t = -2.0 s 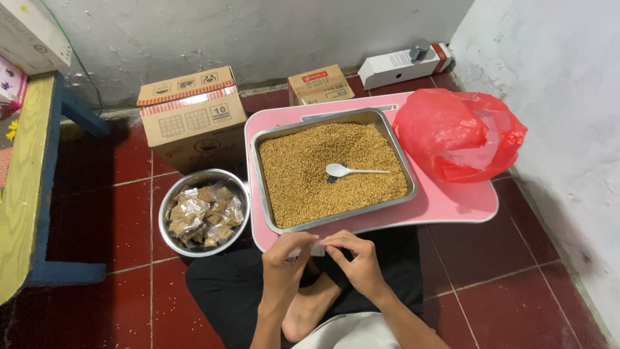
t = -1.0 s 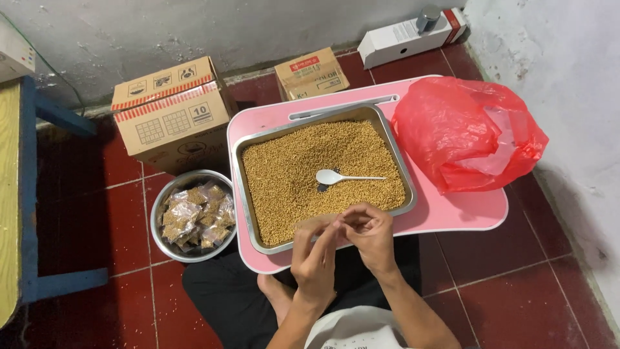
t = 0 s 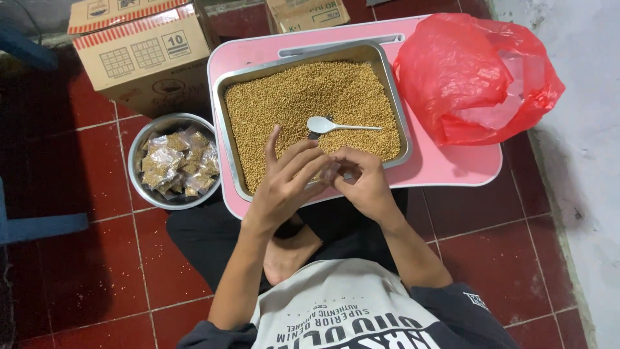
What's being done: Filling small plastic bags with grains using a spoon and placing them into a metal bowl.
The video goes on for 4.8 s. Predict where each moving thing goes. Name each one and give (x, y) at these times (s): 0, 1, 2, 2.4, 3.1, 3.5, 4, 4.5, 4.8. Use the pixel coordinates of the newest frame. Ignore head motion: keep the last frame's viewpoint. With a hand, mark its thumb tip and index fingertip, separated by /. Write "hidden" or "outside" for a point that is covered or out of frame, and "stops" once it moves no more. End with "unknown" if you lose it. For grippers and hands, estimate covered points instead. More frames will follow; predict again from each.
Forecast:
white plastic spoon: (336, 126) (331, 130) (330, 129) (330, 129) (330, 129) (328, 130) (350, 102) (316, 133) (309, 141)
small clear plastic bag: (326, 174) (269, 173) (280, 190) (286, 189) (285, 181) (268, 174) (262, 173) stops
left hand: (327, 174)/(330, 156) (285, 177)/(270, 157) (291, 186)/(287, 161) (304, 200)/(302, 174) (300, 189)/(290, 165) (276, 182)/(258, 157) (271, 189)/(249, 161) (266, 180)/(246, 159) (265, 179)/(247, 159)
right hand: (329, 176)/(322, 168) (336, 136)/(337, 129) (289, 183)/(283, 183) (295, 178)/(293, 182) (294, 179)/(300, 181) (334, 134)/(334, 128) (359, 93)/(356, 92) (318, 127)/(322, 132) (311, 139)/(312, 143)

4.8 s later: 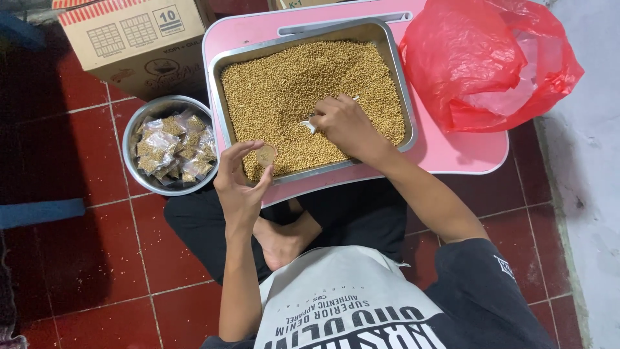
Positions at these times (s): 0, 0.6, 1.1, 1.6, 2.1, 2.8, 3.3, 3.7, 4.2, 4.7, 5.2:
white plastic spoon: (315, 122) (329, 115) (332, 111) (332, 106) (332, 99) (371, 102) stops
small clear plastic bag: (264, 155) (271, 143) (301, 125) (298, 126) (293, 122) (293, 124) (319, 135) (320, 144) (321, 154) (310, 162) (162, 154)
left hand: (271, 162)/(253, 140) (283, 149)/(268, 114) (312, 134)/(302, 90) (322, 130)/(296, 91) (305, 126)/(277, 94) (312, 128)/(269, 104) (315, 135)/(292, 125) (322, 138)/(303, 133) (316, 147)/(300, 133) (299, 156)/(287, 150) (165, 160)/(151, 157)
right hand: (317, 121)/(318, 125) (334, 110)/(330, 112) (335, 107)/(335, 109) (320, 98)/(319, 107) (351, 83)/(346, 90) (321, 142)/(319, 114) (316, 137)/(312, 125) (319, 137)/(320, 138) (325, 146)/(329, 145) (338, 151)/(339, 152) (473, 99)/(477, 98)

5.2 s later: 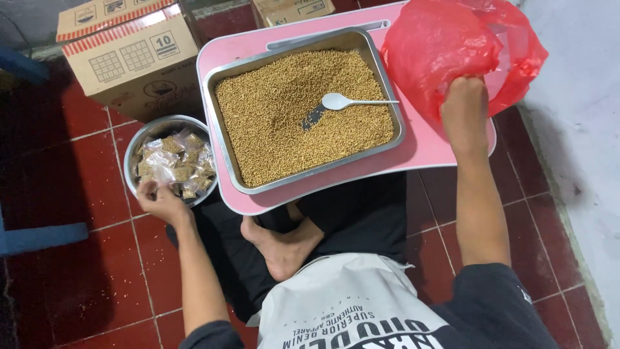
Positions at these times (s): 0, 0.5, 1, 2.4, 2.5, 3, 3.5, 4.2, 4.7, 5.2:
small clear plastic bag: hidden hidden hidden (391, 145) (360, 158) (297, 180) (301, 176) (311, 171) (313, 174) (289, 173)
left hand: (166, 179)/(152, 177) (196, 176)/(189, 173) (193, 178)/(185, 172) (165, 201)/(167, 193) (212, 184)/(217, 182) (286, 172)/(284, 171) (294, 163)/(296, 165) (306, 188)/(304, 176) (313, 178)/(316, 165) (299, 169)/(295, 157)
right hand: (450, 98)/(453, 96) (436, 85)/(441, 82) (427, 80)/(432, 75) (372, 149)/(379, 146) (343, 167)/(351, 163) (294, 186)/(302, 157) (311, 176)/(306, 172) (300, 181)/(310, 188) (318, 174)/(326, 177) (325, 147)/(328, 147)

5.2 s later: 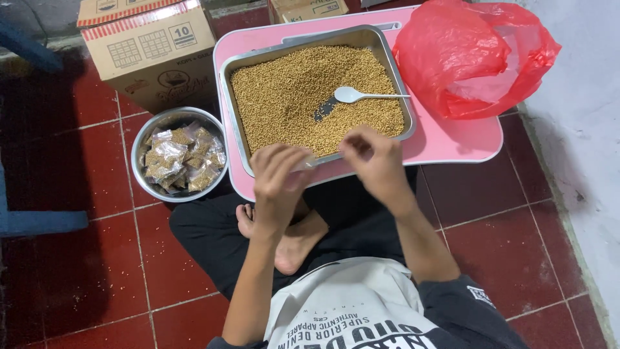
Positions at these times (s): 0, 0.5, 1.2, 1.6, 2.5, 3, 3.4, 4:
white plastic spoon: (364, 96) (354, 95) (319, 118) (326, 105) (302, 120) (282, 121) (348, 86) (349, 98)
small clear plastic bag: (304, 167) (250, 170) (242, 169) (252, 156) (274, 144) (274, 140) (259, 140) (296, 141)
left hand: (314, 164)/(311, 150) (263, 174)/(248, 159) (256, 172)/(234, 160) (266, 159)/(247, 142) (295, 145)/(259, 112) (294, 144)/(263, 114) (276, 148)/(239, 121) (300, 146)/(285, 121)
right hand: (339, 144)/(342, 145) (357, 95)/(358, 91) (320, 117)/(327, 120) (331, 104)/(336, 104) (310, 105)/(311, 109) (303, 107)/(300, 112) (358, 79)/(355, 86) (299, 143)/(292, 119)

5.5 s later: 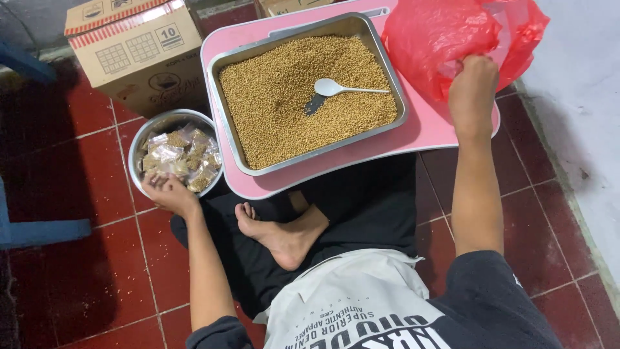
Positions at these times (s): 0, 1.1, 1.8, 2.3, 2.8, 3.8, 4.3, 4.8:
small clear plastic bag: hidden (456, 72) (395, 112) (321, 164) (325, 171) (324, 190) (331, 188) (307, 181)
left hand: (170, 176)/(153, 171) (192, 181)/(189, 176) (176, 201)/(166, 192) (329, 186)/(322, 169) (321, 187)/(320, 174) (330, 194)/(326, 182) (332, 183)/(333, 178) (325, 184)/(313, 167)
right hand: (463, 67)/(461, 69) (461, 75)/(466, 66) (392, 120)/(404, 109) (326, 166)/(333, 147) (323, 180)/(314, 157) (326, 198)/(317, 162) (337, 190)/(325, 181) (352, 127)/(354, 132)

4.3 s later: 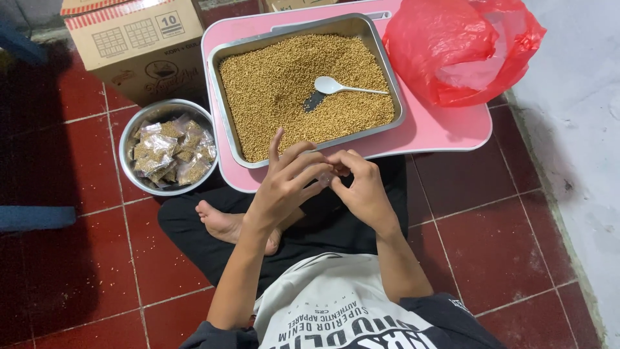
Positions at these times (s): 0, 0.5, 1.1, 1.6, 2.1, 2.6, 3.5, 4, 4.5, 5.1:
white plastic spoon: (344, 88) (344, 88) (343, 84) (320, 96) (315, 99) (319, 92) (309, 94) (331, 105) stops
small clear plastic bag: (325, 175) (302, 167) (270, 158) (257, 158) (253, 156) (268, 120) (280, 123) (279, 115) (299, 124) (301, 129)
left hand: (326, 171)/(328, 165) (320, 171)/(308, 154) (290, 165)/(268, 143) (278, 168)/(257, 147) (273, 162)/(252, 143) (288, 120)/(270, 103) (298, 122)/(281, 108) (300, 120)/(280, 107) (301, 120)/(296, 117) (301, 126)/(294, 118)
right hand: (331, 179)/(320, 169) (348, 117)/(350, 123) (347, 88)/(347, 83) (325, 93)/(329, 98) (322, 96)/(323, 100) (328, 86)/(329, 94) (323, 81)/(321, 88) (304, 121)/(309, 103) (299, 125)/(296, 119) (297, 126)/(297, 125)

